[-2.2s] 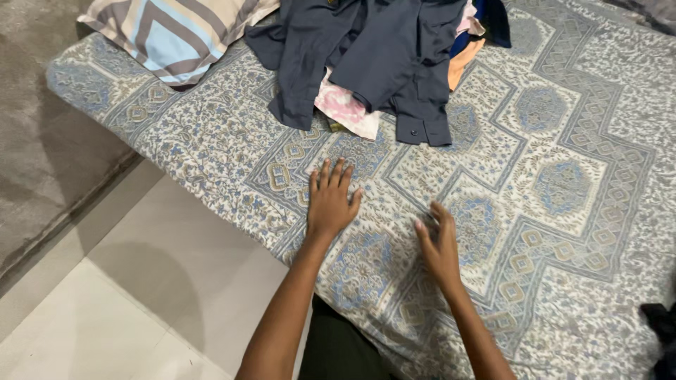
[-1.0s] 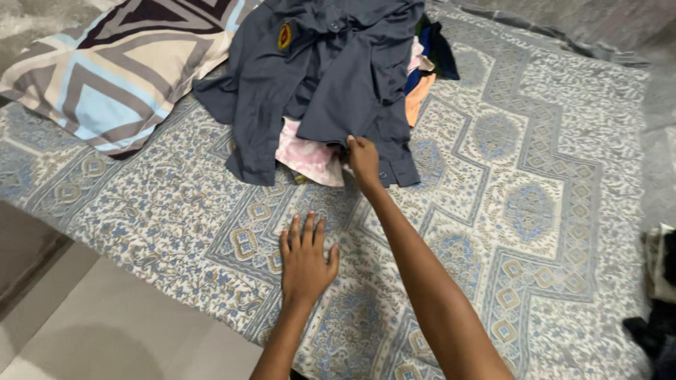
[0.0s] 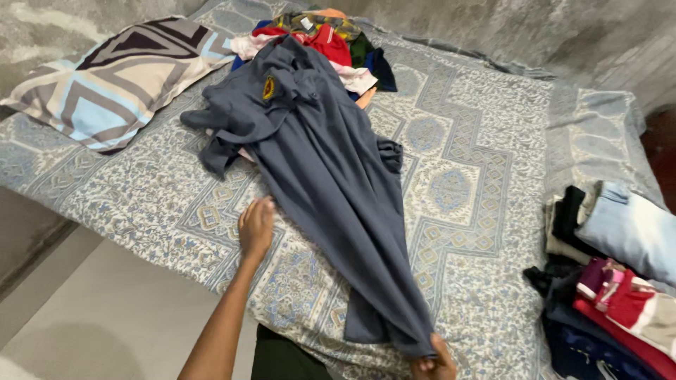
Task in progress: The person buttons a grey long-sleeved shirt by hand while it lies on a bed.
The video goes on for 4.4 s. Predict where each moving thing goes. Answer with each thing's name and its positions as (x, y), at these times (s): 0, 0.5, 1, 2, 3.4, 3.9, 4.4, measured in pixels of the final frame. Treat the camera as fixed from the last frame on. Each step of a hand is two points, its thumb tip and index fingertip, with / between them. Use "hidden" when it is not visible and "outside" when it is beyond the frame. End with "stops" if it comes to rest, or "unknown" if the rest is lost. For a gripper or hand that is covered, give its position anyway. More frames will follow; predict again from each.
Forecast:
grey long-sleeved shirt: (322, 158) (331, 174) (355, 207) (437, 299) (437, 306) (425, 290) (463, 346)
left hand: (272, 205)/(268, 196) (330, 195)/(334, 194) (469, 310)/(464, 299) (479, 345)/(462, 346) (402, 249)/(394, 231) (412, 325)/(424, 309) (386, 277)/(385, 254)
right hand: (444, 331)/(434, 337) (425, 343)/(420, 348) (420, 336)/(413, 338) outside/(454, 358) (434, 367)/(429, 355) (446, 317)/(448, 302) outside/(544, 372)

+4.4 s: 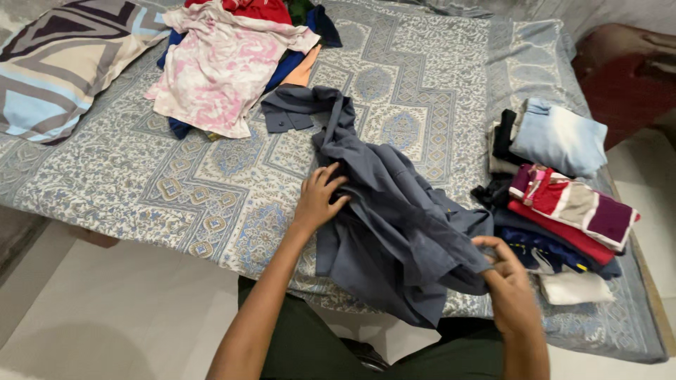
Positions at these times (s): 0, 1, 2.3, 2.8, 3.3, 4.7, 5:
grey long-sleeved shirt: (396, 216) (425, 208) (420, 169) (391, 178) (393, 182) (392, 202) (391, 190)
left hand: (347, 201)/(344, 181) (336, 110)/(339, 115) (341, 55)/(339, 71) (366, 155)/(356, 129) (344, 238)/(326, 217) (390, 127)/(373, 127) (383, 121)/(381, 112)
right hand: (479, 264)/(475, 242) (573, 209)/(551, 197) (543, 115)/(561, 94) (427, 175)/(430, 163) (405, 271)/(416, 258) (435, 122)/(437, 129) (429, 128)/(439, 127)

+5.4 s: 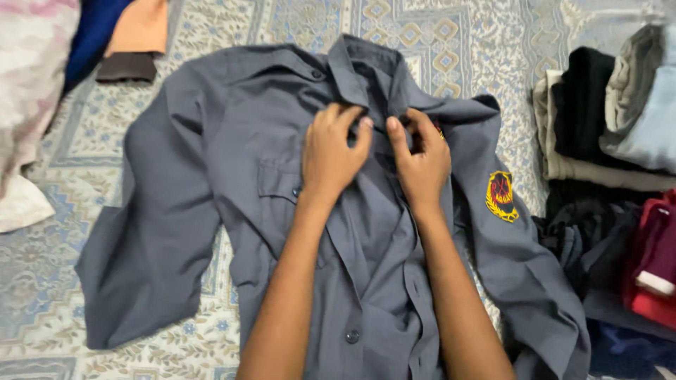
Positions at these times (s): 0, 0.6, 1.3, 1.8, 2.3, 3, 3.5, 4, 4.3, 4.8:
left hand: (361, 122)/(356, 106) (362, 123)/(356, 107) (363, 126)/(360, 114) (362, 127)/(362, 105) (352, 117)/(339, 100) (356, 118)/(338, 108) (361, 123)/(346, 125) (351, 119)/(347, 121) (353, 122)/(349, 118) (348, 114)/(342, 108)
right hand: (397, 124)/(407, 116) (385, 125)/(387, 112) (380, 123)/(380, 112) (375, 126)/(376, 112) (370, 132)/(368, 113) (367, 127)/(366, 117) (365, 129)/(367, 122) (366, 124)/(365, 121) (372, 119)/(367, 119) (371, 117)/(371, 108)

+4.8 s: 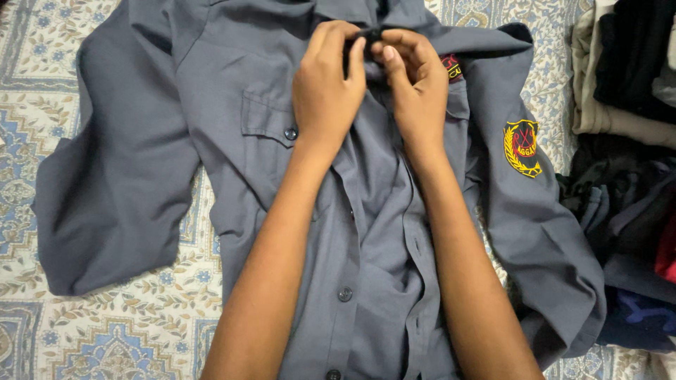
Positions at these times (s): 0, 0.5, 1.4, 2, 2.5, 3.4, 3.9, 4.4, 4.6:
grey long-sleeved shirt: (373, 213) (373, 217) (370, 207) (380, 225) (390, 243) (390, 275) (393, 321) (401, 361) (401, 337)
left hand: (360, 44)/(353, 36) (359, 44)/(334, 10) (344, 45)/(340, 44) (370, 318)/(342, 265) (334, 365)/(327, 347) outside/(303, 370) outside outside outside
right hand: (386, 51)/(387, 40) (393, 63)/(421, 20) (407, 46)/(401, 31) (399, 340)/(413, 291) (441, 369)/(438, 354) (392, 376)/(408, 352) outside outside outside

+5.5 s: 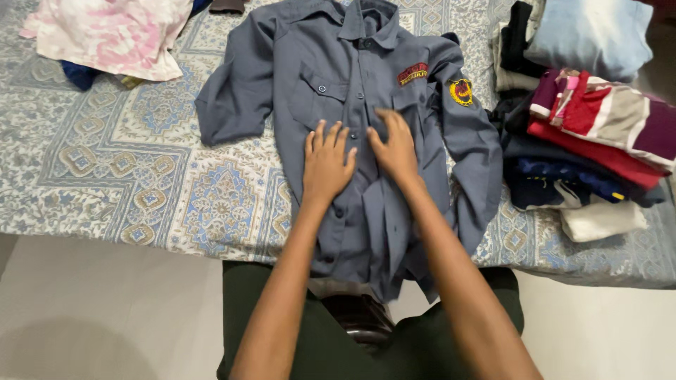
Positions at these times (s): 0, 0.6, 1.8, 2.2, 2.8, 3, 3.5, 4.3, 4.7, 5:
left hand: (355, 150)/(347, 126) (358, 89)/(355, 73) (356, 63)/(349, 62) (352, 65)/(349, 54) (354, 67)/(351, 63) (354, 64)/(350, 65) (358, 66)/(354, 70) (358, 65)/(353, 69) (359, 65)/(356, 70) (363, 65)/(356, 67)
right hand: (371, 132)/(378, 114) (392, 126)/(390, 115) (366, 73)/(370, 68) (371, 70)/(372, 68) (369, 76)/(371, 70) (370, 75)/(372, 69) (366, 66)/(369, 60) (376, 74)/(373, 65) (367, 74)/(371, 63) (364, 77)/(368, 67)

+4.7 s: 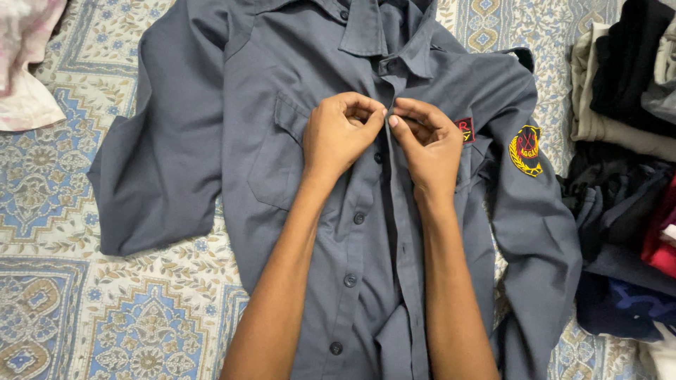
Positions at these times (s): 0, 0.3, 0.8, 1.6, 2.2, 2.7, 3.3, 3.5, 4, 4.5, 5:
grey long-sleeved shirt: (374, 230) (375, 232) (374, 232) (372, 231) (371, 227) (372, 227) (371, 228) (370, 227) (369, 219) (384, 239) (388, 227)
left hand: (384, 109)/(378, 111) (391, 112)/(378, 108) (384, 103)/(377, 113) (384, 105)/(376, 99) (380, 109)/(371, 90) (374, 108)/(364, 91) (377, 108)/(362, 88) (376, 105)/(364, 86) (378, 94)/(369, 88) (379, 249)/(370, 208) (341, 303)/(337, 288)
right hand: (394, 119)/(401, 101) (388, 121)/(395, 106) (385, 120)/(391, 106) (388, 117)/(389, 114) (385, 114)/(386, 112) (380, 115)/(383, 113) (394, 105)/(392, 107) (392, 107)/(390, 105) (403, 104)/(401, 99) (393, 279)/(406, 238) (435, 285)/(437, 268)

